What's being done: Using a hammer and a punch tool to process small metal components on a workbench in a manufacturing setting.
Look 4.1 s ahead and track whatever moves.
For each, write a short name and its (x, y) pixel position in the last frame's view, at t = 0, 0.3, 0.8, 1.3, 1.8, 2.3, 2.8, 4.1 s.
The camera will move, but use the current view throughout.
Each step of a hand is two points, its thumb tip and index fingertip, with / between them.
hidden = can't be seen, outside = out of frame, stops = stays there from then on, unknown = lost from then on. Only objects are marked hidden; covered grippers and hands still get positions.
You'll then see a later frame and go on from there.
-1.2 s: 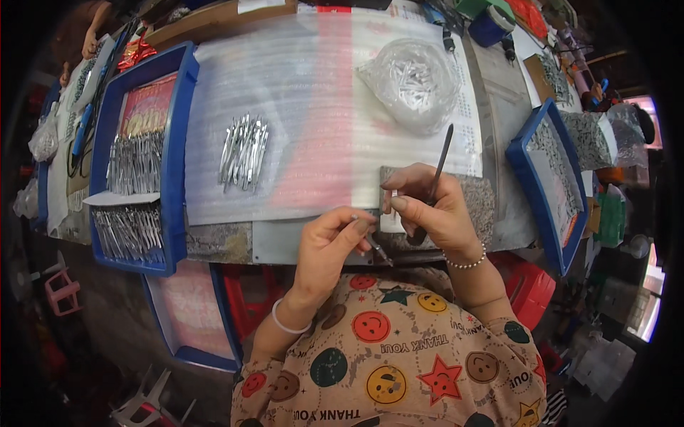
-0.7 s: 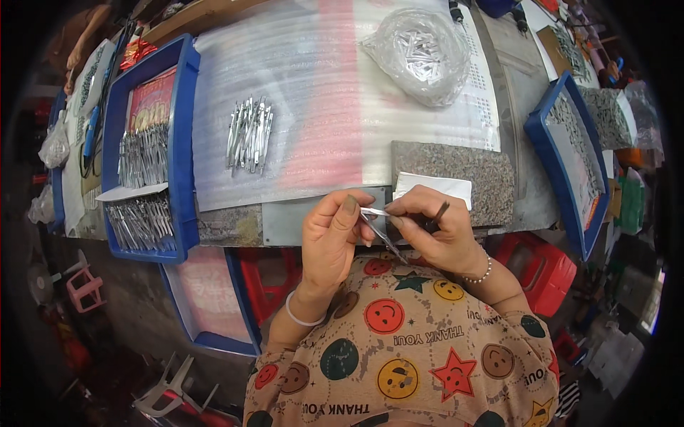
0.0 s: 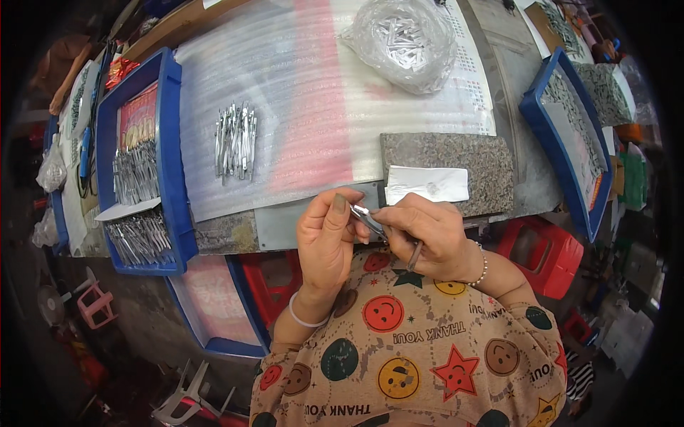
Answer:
small hammer with thin dark handle: (416, 252) (400, 256) (475, 224) (484, 226) (448, 223) (474, 231) (469, 221) (468, 211)
slim silver metal compass-like tool: (371, 223) (369, 221) (431, 203) (417, 194) (398, 197) (406, 195) (411, 194) (421, 198)
left hand: (335, 200)/(355, 192) (342, 200)/(357, 194) (409, 209)/(410, 202) (403, 200)/(406, 192) (385, 196)/(388, 188) (386, 200)/(388, 193) (386, 202)/(388, 195) (376, 209)/(375, 204)
right hand: (394, 225)/(380, 214) (391, 233)/(380, 222) (459, 217)/(456, 196) (472, 225)/(457, 202) (405, 208)/(409, 198) (421, 205)/(416, 194) (461, 205)/(446, 195) (450, 224)/(438, 219)

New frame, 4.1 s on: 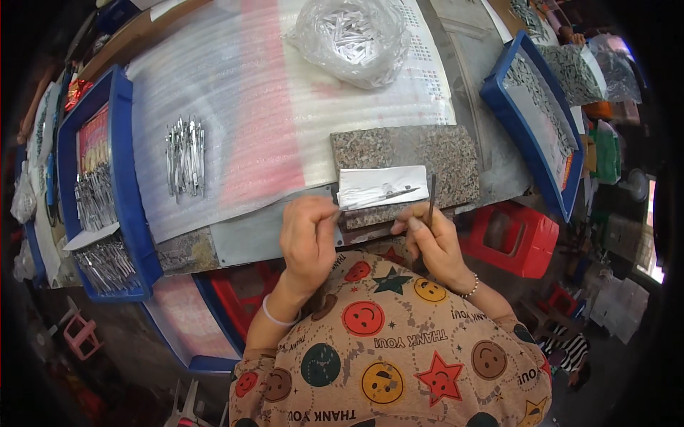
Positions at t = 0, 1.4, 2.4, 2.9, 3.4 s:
small hammer with thin dark handle: (431, 207) (304, 235) (238, 338) (246, 344) (299, 151)
left hand: (332, 214)/(330, 209) (185, 184)/(177, 173) (506, 342)/(509, 336) (501, 335)/(508, 328) (177, 162)/(170, 150)
right hand: (413, 222)/(400, 217) (296, 255)/(294, 256) (252, 338)/(253, 326) (258, 338)/(257, 325) (280, 171)/(279, 168)

